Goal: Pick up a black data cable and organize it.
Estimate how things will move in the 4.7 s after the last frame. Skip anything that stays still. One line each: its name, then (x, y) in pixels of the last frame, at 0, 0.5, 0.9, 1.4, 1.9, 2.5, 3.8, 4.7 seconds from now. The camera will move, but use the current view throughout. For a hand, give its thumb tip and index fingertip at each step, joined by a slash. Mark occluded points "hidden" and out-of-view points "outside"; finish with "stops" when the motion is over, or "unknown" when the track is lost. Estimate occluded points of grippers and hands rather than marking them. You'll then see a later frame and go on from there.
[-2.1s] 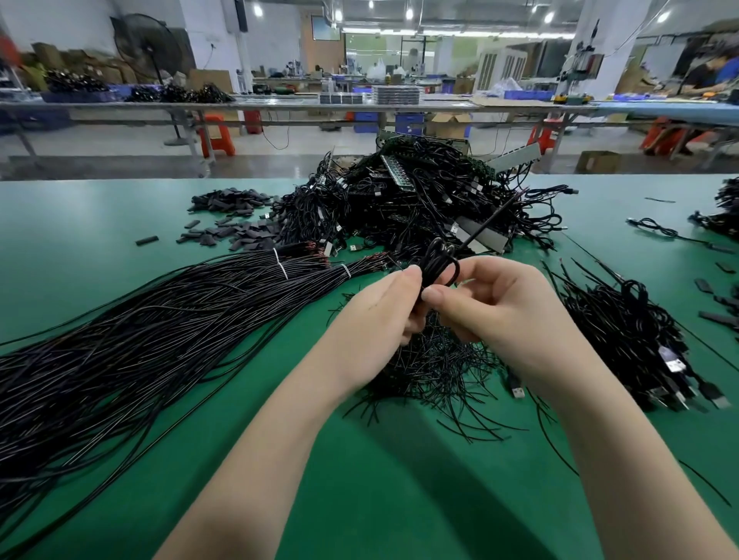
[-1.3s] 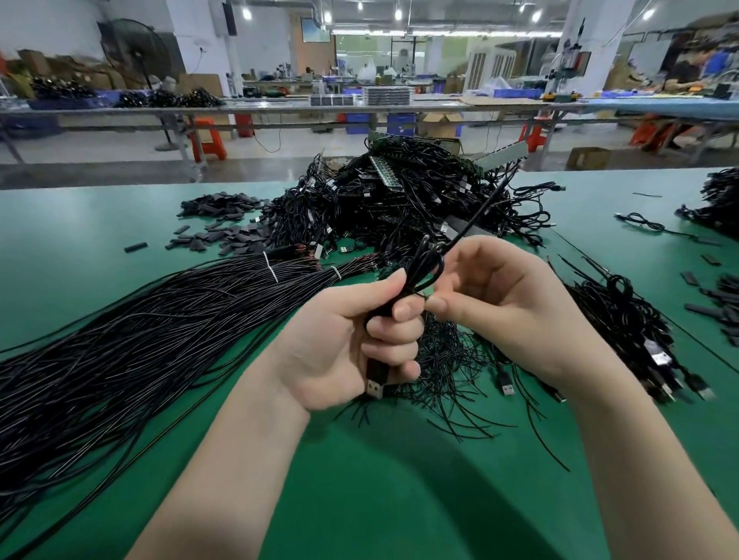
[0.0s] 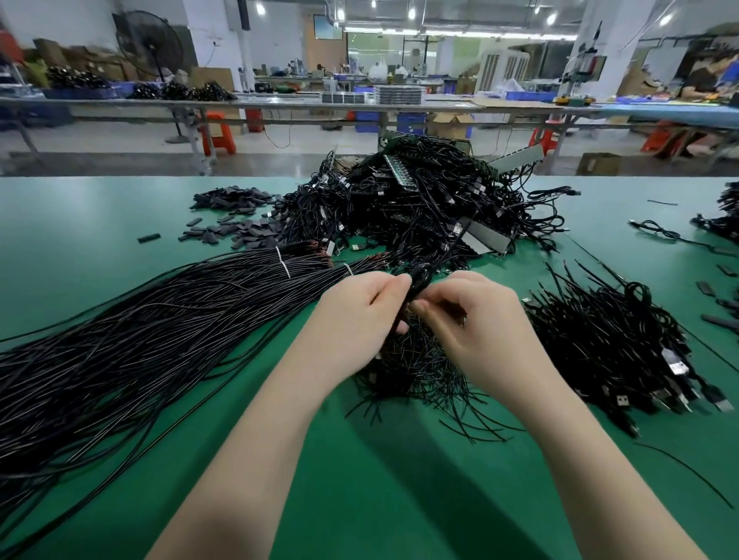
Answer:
black USB data cable: (412, 291) (410, 291) (398, 295) (402, 294) (404, 286) (403, 285) (408, 282) (437, 286)
black twist tie: hidden hidden (413, 286) (420, 280) (421, 278) (425, 271) (424, 279) hidden
left hand: (405, 274)/(412, 307) (415, 304)/(421, 303) (409, 288)/(422, 290) (411, 293)/(428, 288) (417, 280)/(440, 274) (415, 283)/(429, 275) (423, 266)/(434, 261) (455, 280)/(469, 263)
right hand: (415, 302)/(412, 310) (419, 302)/(424, 311) (421, 292)/(422, 290) (429, 283)/(427, 285) (432, 270)/(433, 278) (429, 271)/(429, 279) (434, 270)/(435, 280) (457, 258)/(457, 296)

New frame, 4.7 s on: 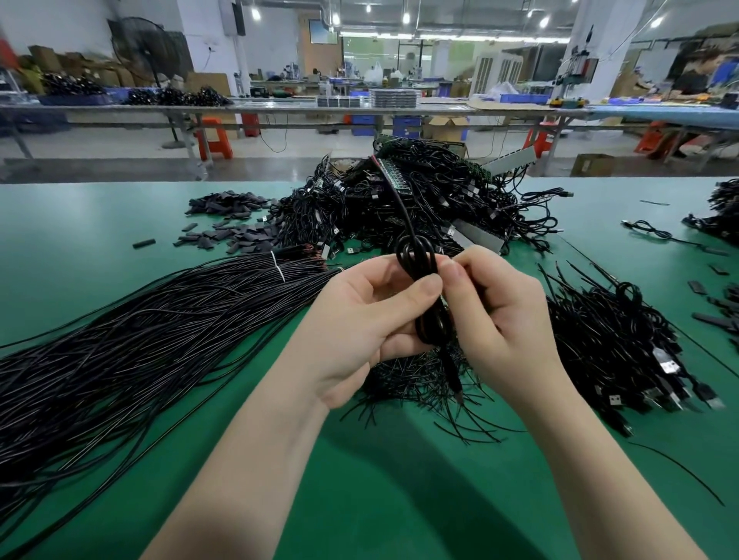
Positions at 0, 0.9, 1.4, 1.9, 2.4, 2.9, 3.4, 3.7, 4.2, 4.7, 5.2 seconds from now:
black USB data cable: (426, 289) (450, 269) (430, 265) (449, 269) (433, 266) (440, 269) (427, 261) (434, 268) (435, 259) (440, 287) (392, 243)
black twist tie: hidden (452, 261) hidden hidden hidden hidden hidden (433, 270) hidden hidden hidden
left hand: (443, 283)/(457, 266) (439, 271)/(440, 252) (449, 281)/(441, 252) (412, 271)/(449, 258) (437, 281)/(441, 253) (412, 279)/(449, 286) (438, 280)/(438, 249) (402, 271)/(433, 295) (439, 283)/(448, 249) (408, 269)/(428, 291) (412, 260)/(399, 227)
right hand: (446, 261)/(447, 298) (460, 244)/(456, 283) (452, 250)/(458, 284) (462, 239)/(452, 278) (452, 249)/(451, 297) (448, 248)/(428, 275) (444, 252)/(445, 290) (437, 258)/(418, 274) (454, 248)/(431, 271) (431, 273)/(414, 271) (428, 253)/(433, 280)

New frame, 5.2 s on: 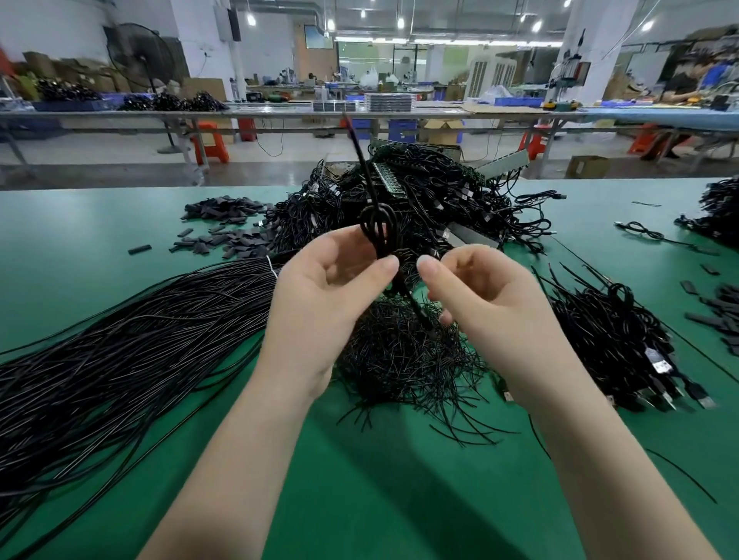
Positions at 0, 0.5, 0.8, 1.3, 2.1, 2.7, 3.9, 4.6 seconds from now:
black USB data cable: (385, 248) (404, 277) (417, 304) (407, 272) (471, 263) (616, 301) hidden hidden
black USB data cable: hidden hidden hidden hidden hidden hidden (388, 258) (378, 304)
left hand: (404, 264)/(391, 232) (411, 280)/(419, 265) (391, 298)/(432, 284) (405, 290)/(416, 261) (425, 305)/(410, 241) (233, 317)/(234, 292) (347, 261)/(343, 251) (261, 253)/(270, 234)
right hand: (420, 258)/(426, 284) (421, 273)/(426, 306) (410, 299)/(423, 309) (401, 274)/(386, 280) (466, 255)/(456, 258) (624, 300)/(621, 291) (419, 272)/(408, 271) (560, 338)/(551, 338)

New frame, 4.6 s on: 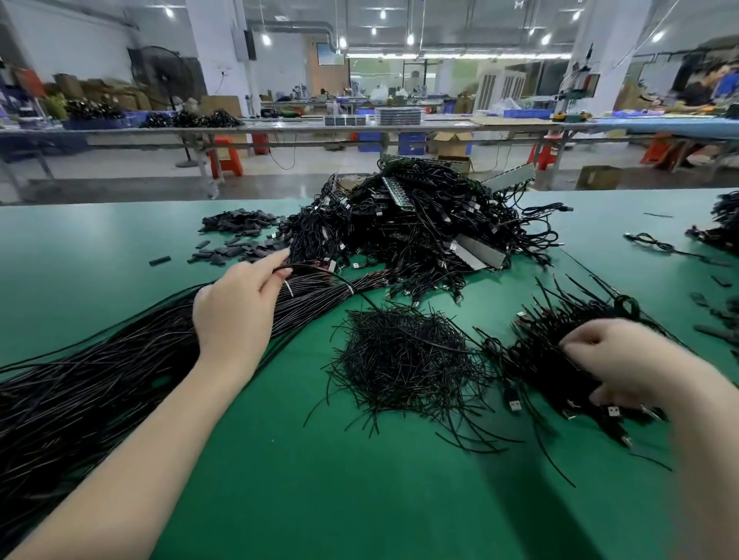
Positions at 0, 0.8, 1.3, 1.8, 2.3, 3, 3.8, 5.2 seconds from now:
black USB data cable: (387, 314) (405, 324) (355, 342) (418, 298) (373, 315) (355, 296) (365, 304) (422, 353)
left hand: (278, 265)/(286, 248) (351, 251)/(370, 245) (340, 237)/(378, 261) (412, 303)/(440, 341) (394, 272)/(425, 312) (359, 250)/(367, 301) (362, 245)/(380, 269) (419, 351)/(446, 298)
right hand: (565, 349)/(557, 348) (395, 291)/(374, 308) (353, 356)/(334, 386) (444, 285)/(436, 323) (403, 341)/(453, 373) (399, 339)/(445, 371) (373, 338)/(367, 346) (407, 355)/(423, 371)

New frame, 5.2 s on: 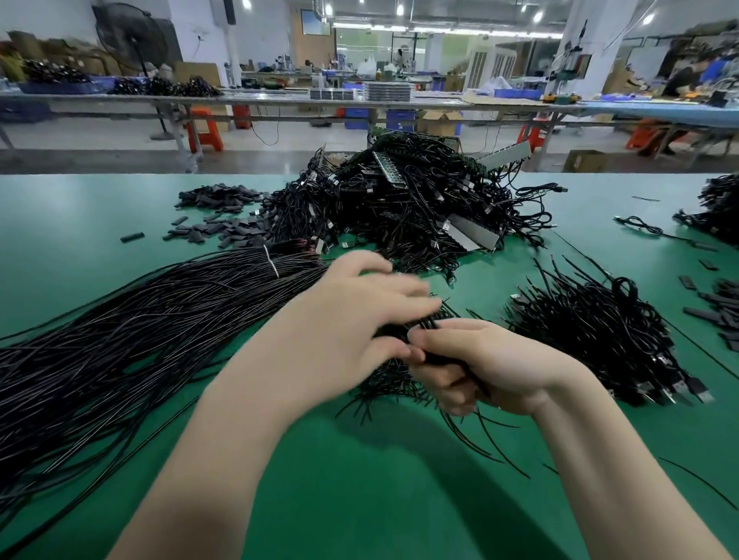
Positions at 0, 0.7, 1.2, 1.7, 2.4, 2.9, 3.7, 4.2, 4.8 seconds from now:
black USB data cable: (421, 337) (456, 359) (421, 284) (438, 278) (328, 225) (340, 230) (355, 239) (356, 240) (359, 246)
right hand: (405, 340)/(422, 357) (444, 346)/(458, 382) (493, 239)/(446, 236) (489, 225)/(469, 240) (422, 365)/(440, 374) (430, 351)/(444, 355) (425, 359)/(440, 361) (429, 360)/(434, 366) (437, 355)/(444, 363)

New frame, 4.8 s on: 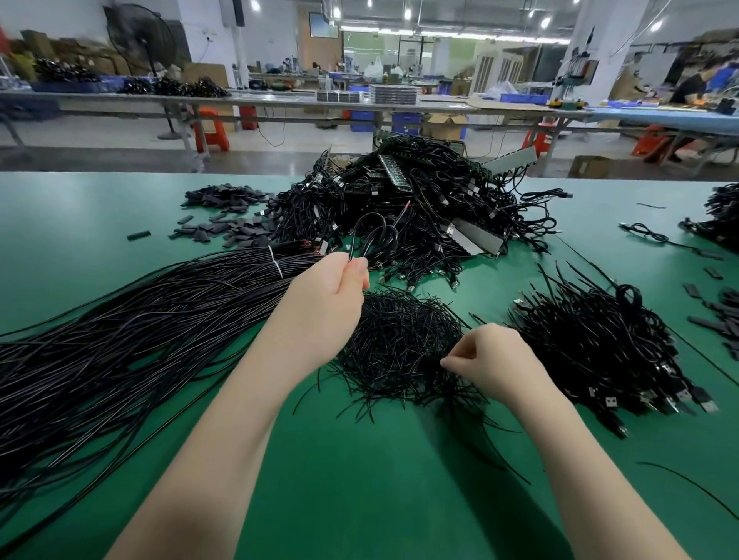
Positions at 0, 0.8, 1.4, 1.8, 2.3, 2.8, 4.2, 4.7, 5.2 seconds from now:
black USB data cable: (364, 249) (408, 302) (425, 354) (427, 274) (415, 257) (416, 259) (408, 248) (419, 249) (417, 252)
black twist tie: (440, 366) (420, 303) (420, 338) (432, 297) (414, 278) (410, 279) (410, 279) (419, 271) (415, 273)
left hand: (359, 256)/(364, 292) (408, 303)/(386, 337) (427, 347)/(400, 364) (425, 277)/(433, 313) (406, 259)/(411, 258) (406, 260)/(416, 273) (394, 255)/(393, 259) (407, 254)/(407, 257) (406, 252)/(410, 267)
right hand: (439, 359)/(446, 367) (432, 301)/(439, 304) (420, 332)/(424, 335) (431, 287)/(433, 301) (418, 277)/(422, 292) (417, 276)/(401, 289) (416, 280)/(395, 292) (421, 261)/(410, 288) (420, 272)/(427, 281)

